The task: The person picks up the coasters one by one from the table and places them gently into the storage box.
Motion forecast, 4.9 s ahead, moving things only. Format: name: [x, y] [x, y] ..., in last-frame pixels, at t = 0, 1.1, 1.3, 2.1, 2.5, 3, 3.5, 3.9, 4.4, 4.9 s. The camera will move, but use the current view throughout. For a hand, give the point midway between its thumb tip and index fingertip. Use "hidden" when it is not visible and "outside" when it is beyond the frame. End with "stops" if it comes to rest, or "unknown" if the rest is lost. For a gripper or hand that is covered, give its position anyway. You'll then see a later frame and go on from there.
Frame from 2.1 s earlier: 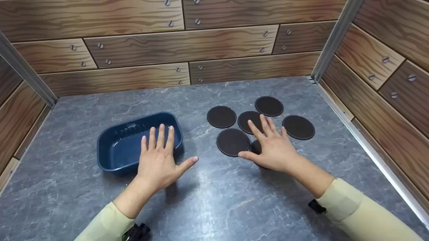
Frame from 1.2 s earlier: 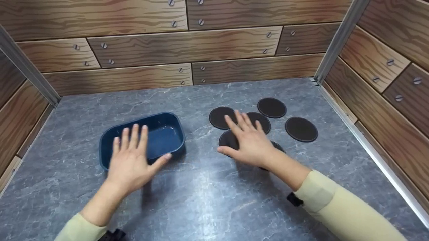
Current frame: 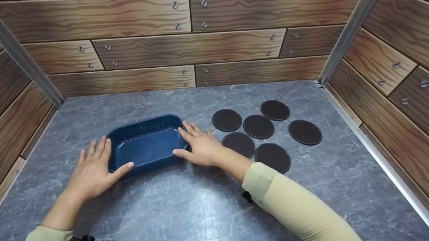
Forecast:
blue plastic storage box: [147, 145] [167, 151] [171, 152] [179, 156] stops
left hand: [130, 153] [149, 158] [152, 160] [159, 164] stops
right hand: [184, 142] [205, 153] [209, 155] [217, 161] [219, 163] unknown

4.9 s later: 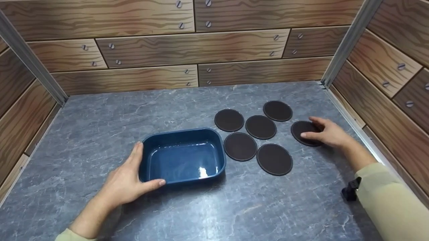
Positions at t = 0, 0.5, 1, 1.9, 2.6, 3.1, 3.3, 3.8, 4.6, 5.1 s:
round dark brown coaster: [307, 133] [307, 133] [307, 134] [306, 126] [254, 118] [208, 136] [198, 142] [188, 151] [185, 157] [185, 161]
right hand: [309, 129] [309, 132] [309, 133] [311, 123] [266, 117] [222, 132] [211, 138] [199, 148] [197, 155] [215, 135]

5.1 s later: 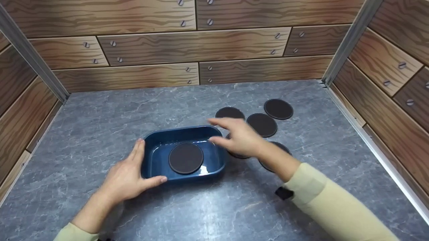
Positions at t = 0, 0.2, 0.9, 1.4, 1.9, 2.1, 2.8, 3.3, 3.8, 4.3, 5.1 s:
round dark brown coaster: [278, 109] [278, 109] [278, 109] [278, 109] [278, 109] [279, 108] [279, 108] [279, 108] [279, 106] [282, 108] [287, 101]
right hand: [216, 133] [235, 119] [284, 95] [291, 101] [288, 106] [286, 107] [284, 110] [284, 111] [284, 109] [286, 111] [294, 99]

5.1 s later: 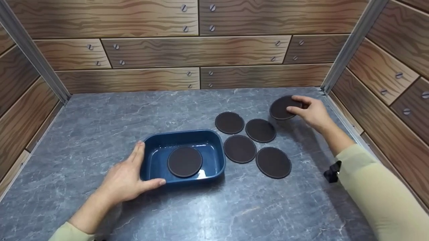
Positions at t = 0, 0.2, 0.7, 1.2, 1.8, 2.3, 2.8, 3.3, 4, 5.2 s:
round dark brown coaster: [286, 108] [281, 106] [260, 111] [232, 125] [208, 137] [193, 143] [187, 151] [185, 154] [184, 157] [185, 159]
right hand: [293, 106] [290, 105] [269, 110] [243, 122] [217, 133] [202, 139] [196, 147] [195, 152] [195, 157] [259, 130]

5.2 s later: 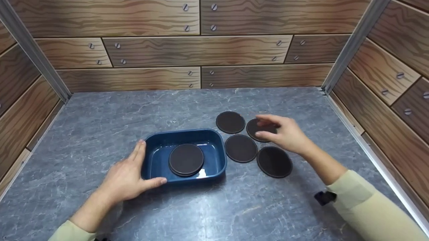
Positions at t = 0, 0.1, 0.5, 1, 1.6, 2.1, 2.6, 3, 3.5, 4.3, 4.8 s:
right hand: [260, 129] [265, 132] [274, 144] [278, 153] [278, 157] [277, 158] [277, 159] [277, 159] [277, 159] [279, 159] [281, 159]

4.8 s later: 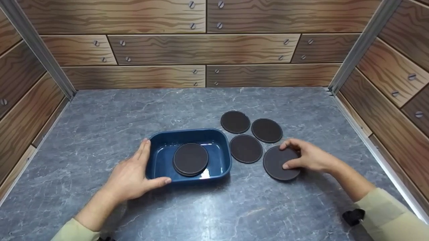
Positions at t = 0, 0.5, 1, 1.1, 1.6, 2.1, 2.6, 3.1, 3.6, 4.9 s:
round dark brown coaster: [282, 163] [277, 154] [263, 149] [260, 148] [239, 143] [214, 143] [199, 147] [194, 149] [191, 153] [191, 156]
right hand: [286, 160] [284, 151] [274, 147] [271, 146] [251, 142] [228, 141] [212, 143] [205, 146] [203, 152] [259, 112]

